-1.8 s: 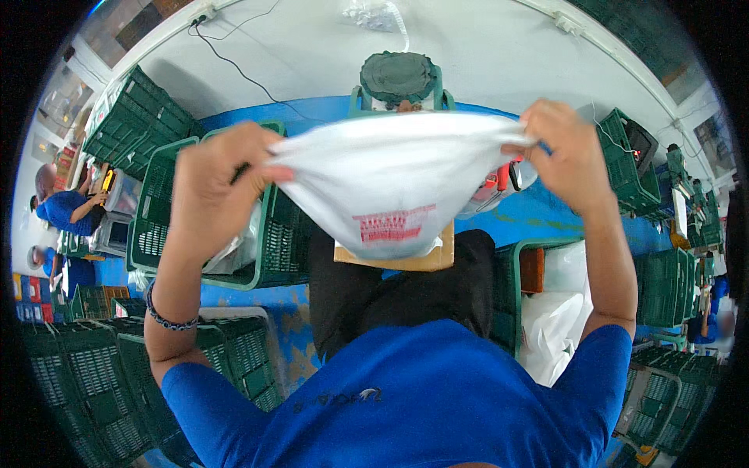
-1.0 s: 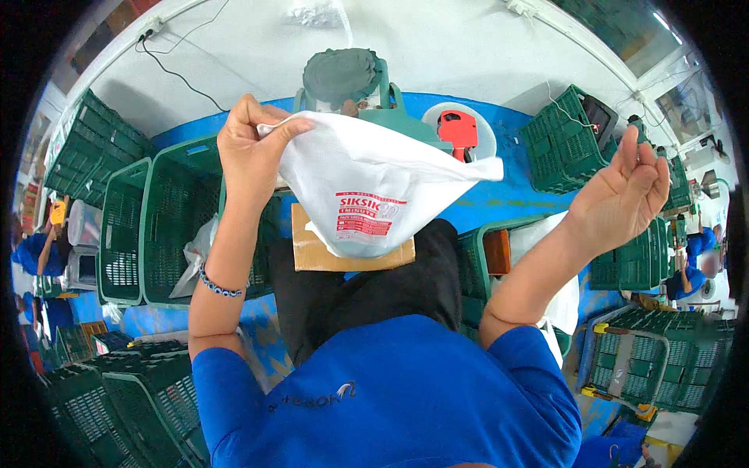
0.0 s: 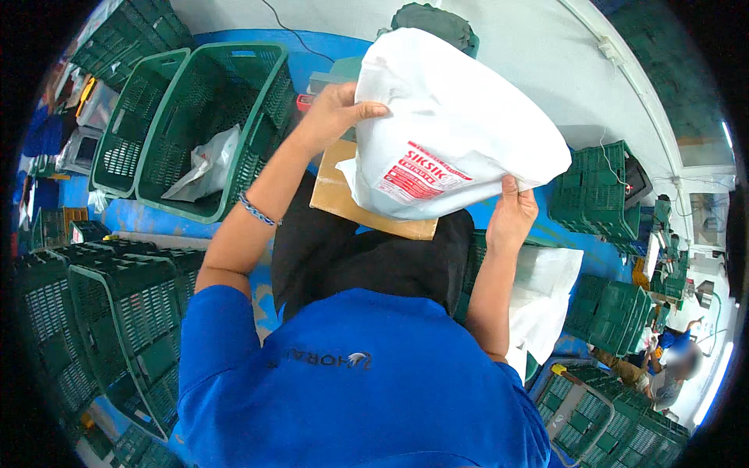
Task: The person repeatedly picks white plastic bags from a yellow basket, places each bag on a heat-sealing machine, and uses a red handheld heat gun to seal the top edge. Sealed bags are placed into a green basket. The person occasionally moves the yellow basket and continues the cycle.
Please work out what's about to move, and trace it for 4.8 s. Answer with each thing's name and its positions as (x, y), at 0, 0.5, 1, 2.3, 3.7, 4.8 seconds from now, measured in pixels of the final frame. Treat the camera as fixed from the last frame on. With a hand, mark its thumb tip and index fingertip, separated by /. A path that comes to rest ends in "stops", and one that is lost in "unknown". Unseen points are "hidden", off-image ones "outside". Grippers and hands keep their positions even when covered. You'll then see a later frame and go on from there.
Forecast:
white plastic bag with red print: (442, 129) (436, 158) (391, 173) (390, 182) (403, 163) (404, 165)
red handheld label gun: (519, 131) (519, 131) (519, 131) (519, 131) (512, 137) (545, 208)
left hand: (385, 110)/(385, 101) (360, 115)/(356, 98) (340, 156)/(338, 152) (340, 111)/(342, 110) (347, 115)/(347, 118) (351, 118)/(350, 118)
right hand: (505, 179)/(505, 166) (518, 178)/(511, 169) (444, 185)/(437, 187) (460, 149)/(456, 154) (495, 161)/(510, 162) (511, 238)/(517, 231)

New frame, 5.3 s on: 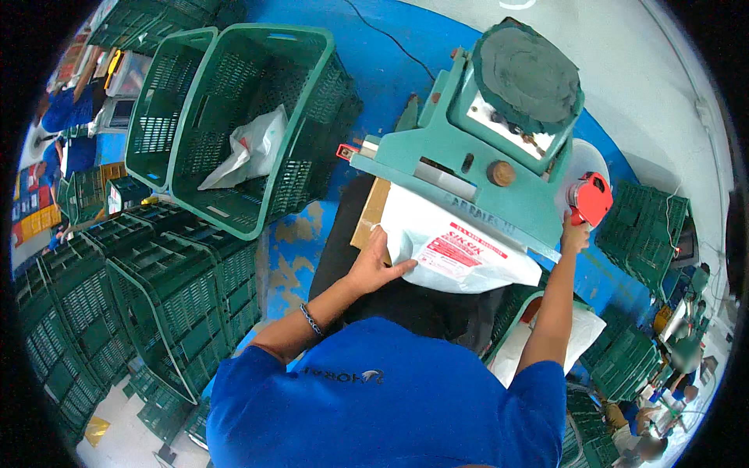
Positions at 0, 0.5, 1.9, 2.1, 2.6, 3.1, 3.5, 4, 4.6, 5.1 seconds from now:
white plastic bag with red print: (454, 246) (458, 238) (432, 231) (431, 225) (429, 211) (426, 193) (429, 190) (434, 210) (433, 216) (320, 186)
left hand: (413, 265)/(400, 230) (409, 264)/(399, 235) (407, 275)/(400, 241) (405, 274)/(400, 238) (409, 273)/(410, 239) (407, 252)/(404, 223) (408, 257)/(398, 222) (364, 167)/(372, 151) (374, 200)/(386, 201) (204, 187)/(201, 164)
right hand: (565, 213)/(590, 223) (474, 300)/(513, 259) (433, 288)/(461, 255) (434, 289)/(460, 257) (432, 285)/(462, 255) (490, 290)/(511, 265) (527, 213)/(533, 195) (531, 256)/(519, 241) (498, 273)/(493, 259) (563, 313)/(575, 314)

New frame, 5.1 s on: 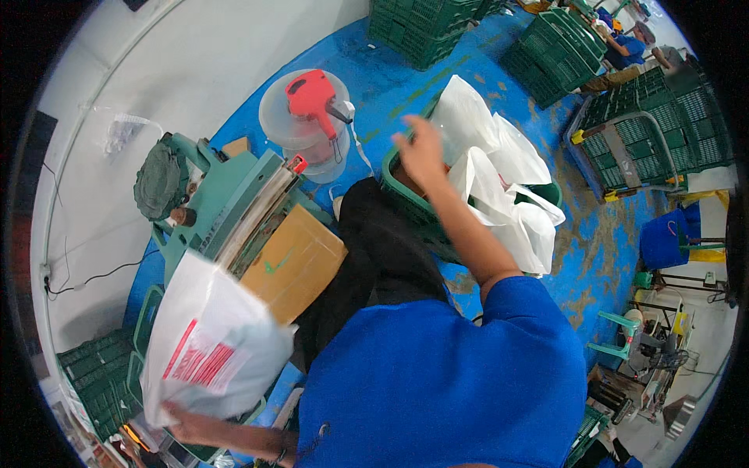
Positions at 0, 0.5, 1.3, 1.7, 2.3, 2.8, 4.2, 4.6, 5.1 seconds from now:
white plastic bag with red print: (213, 342) (211, 384) stops
white plastic bag with red print: (465, 119) (453, 129) (499, 114) (275, 248) (228, 312) (189, 329) (277, 258) (299, 252) (289, 260)
left hand: (162, 400)/(163, 397) (194, 437)/(199, 441) (301, 282)/(287, 259) (318, 340)/(321, 320) (173, 329)/(172, 321) (146, 388)/(141, 380) (242, 300)/(243, 298) (264, 286)/(277, 290) (225, 283)/(229, 282)
right hand: (396, 138)/(405, 120) (459, 96)/(464, 97) outside unknown

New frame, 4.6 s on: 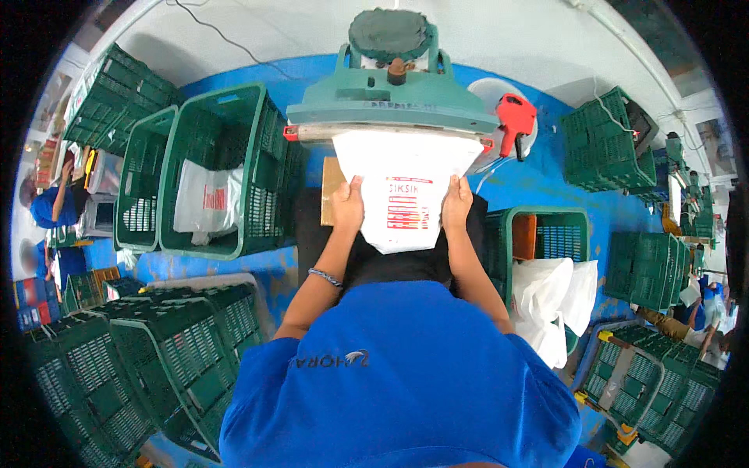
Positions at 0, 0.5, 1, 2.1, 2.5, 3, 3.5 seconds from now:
white plastic bag with red print: (405, 187) (394, 183) (392, 188) (388, 173) stops
red handheld label gun: (515, 117) (515, 117) (515, 117) (514, 121) (563, 181) (456, 244) (522, 123)
left hand: (358, 176)/(359, 190) (336, 140)/(335, 145) (334, 136)/(337, 137) (326, 146)/(328, 143) (327, 139)/(329, 137) (328, 138)/(330, 135) (326, 153)/(329, 150)
right hand: (456, 177)/(451, 183) (455, 150)/(450, 154) (452, 145)/(448, 147) (499, 142)/(516, 145) (523, 202)/(525, 190) (463, 277)/(470, 258) (507, 143)/(525, 143)

